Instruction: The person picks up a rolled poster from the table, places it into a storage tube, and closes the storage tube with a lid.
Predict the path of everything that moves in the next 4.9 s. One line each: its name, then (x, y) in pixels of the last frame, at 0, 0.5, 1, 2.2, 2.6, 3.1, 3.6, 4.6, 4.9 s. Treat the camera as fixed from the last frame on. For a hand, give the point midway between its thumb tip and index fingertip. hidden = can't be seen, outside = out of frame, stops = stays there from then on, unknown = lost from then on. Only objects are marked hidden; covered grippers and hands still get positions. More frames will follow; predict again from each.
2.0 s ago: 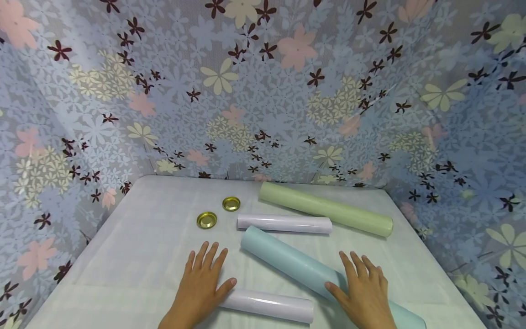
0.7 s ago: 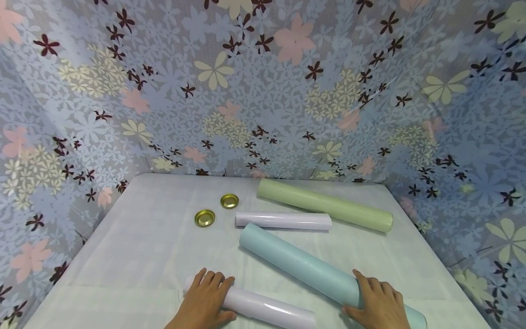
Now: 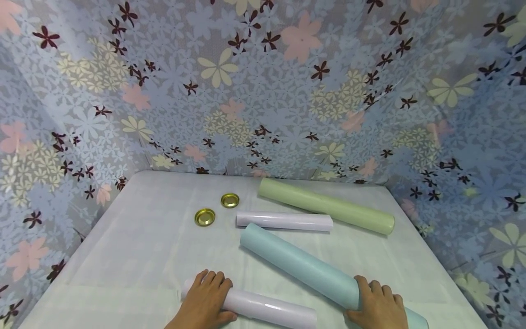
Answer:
white rolled poster: (249, 305) (245, 303) (244, 298) (217, 263) (208, 250) (196, 238) (187, 232) (180, 218) (180, 218)
light blue storage tube: (328, 280) (327, 279) (332, 273) (348, 254) (351, 247) (354, 240) (361, 235) (370, 234) (369, 234)
left hand: (240, 301) (236, 299) (234, 294) (211, 264) (203, 252) (193, 242) (185, 235) (178, 222) (178, 221)
right hand: (356, 295) (356, 294) (364, 288) (376, 267) (381, 260) (383, 252) (389, 246) (399, 243) (398, 241)

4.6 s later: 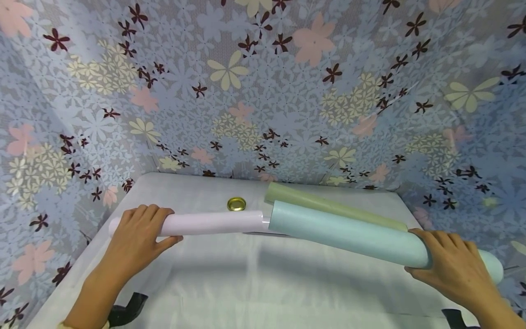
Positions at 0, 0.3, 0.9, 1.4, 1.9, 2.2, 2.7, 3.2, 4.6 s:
white rolled poster: (187, 224) (187, 223) (192, 222) (200, 223) (214, 224) (224, 225) (231, 227) (229, 227) (220, 228)
light blue storage tube: (383, 243) (382, 244) (379, 244) (372, 242) (364, 241) (360, 241) (352, 241) (346, 239) (356, 242)
left hand: (184, 228) (185, 226) (190, 225) (196, 224) (208, 225) (218, 225) (229, 227) (236, 228) (204, 225)
right hand: (414, 254) (413, 252) (412, 251) (407, 249) (398, 245) (394, 245) (387, 244) (381, 243) (390, 247)

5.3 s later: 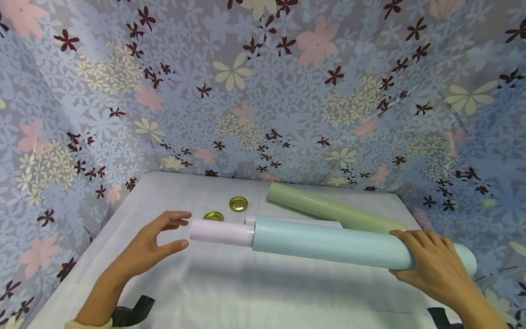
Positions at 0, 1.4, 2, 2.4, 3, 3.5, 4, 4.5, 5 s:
white rolled poster: (224, 233) (226, 238) (229, 239) (233, 238) (240, 238) hidden hidden hidden hidden
light blue storage tube: (363, 248) (362, 251) (358, 251) (355, 250) (350, 249) (348, 250) (347, 250) (348, 250) (352, 251)
left hand: (197, 227) (205, 233) (216, 233) (226, 233) (243, 234) (249, 236) (251, 237) (248, 237) (236, 223)
right hand: (397, 252) (394, 255) (391, 253) (390, 253) (386, 252) (384, 253) (384, 252) (384, 253) (387, 256)

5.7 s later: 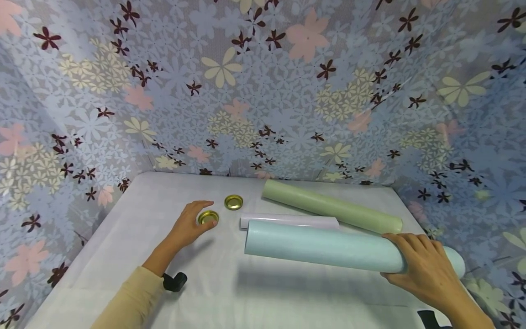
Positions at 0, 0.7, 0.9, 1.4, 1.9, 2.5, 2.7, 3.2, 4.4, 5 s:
gold metal lid: (208, 218) (208, 218) (208, 218) (208, 218) (207, 219) (206, 219) (206, 219) (205, 217) (202, 211) (198, 212)

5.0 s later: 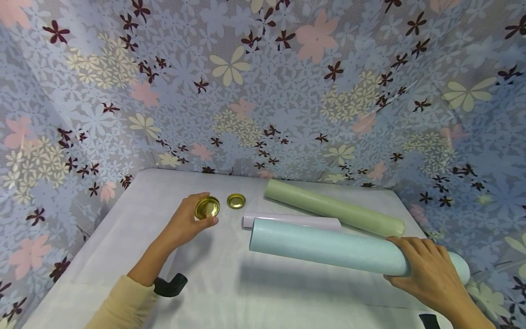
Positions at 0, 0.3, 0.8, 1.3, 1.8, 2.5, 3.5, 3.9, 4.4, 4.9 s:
gold metal lid: (207, 209) (207, 211) (210, 218) (213, 228) (222, 234) (241, 235) (244, 236) (245, 237) stops
left hand: (221, 206) (221, 209) (225, 215) (225, 225) (233, 231) (249, 230) (252, 232) (249, 233) (250, 234) (254, 235)

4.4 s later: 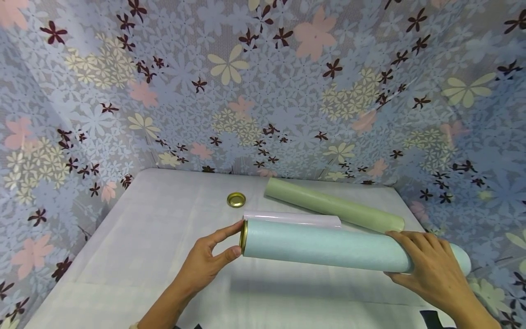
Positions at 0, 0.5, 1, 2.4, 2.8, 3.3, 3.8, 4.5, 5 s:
light blue storage tube: (356, 249) (358, 250) (357, 251) (357, 255) (355, 267) (350, 285) (347, 294) stops
left hand: (249, 233) (253, 235) (253, 235) (277, 247) (280, 259) (283, 275) (283, 281) stops
right hand: (393, 252) (394, 252) (392, 254) (392, 257) (387, 269) (386, 289) (382, 298) stops

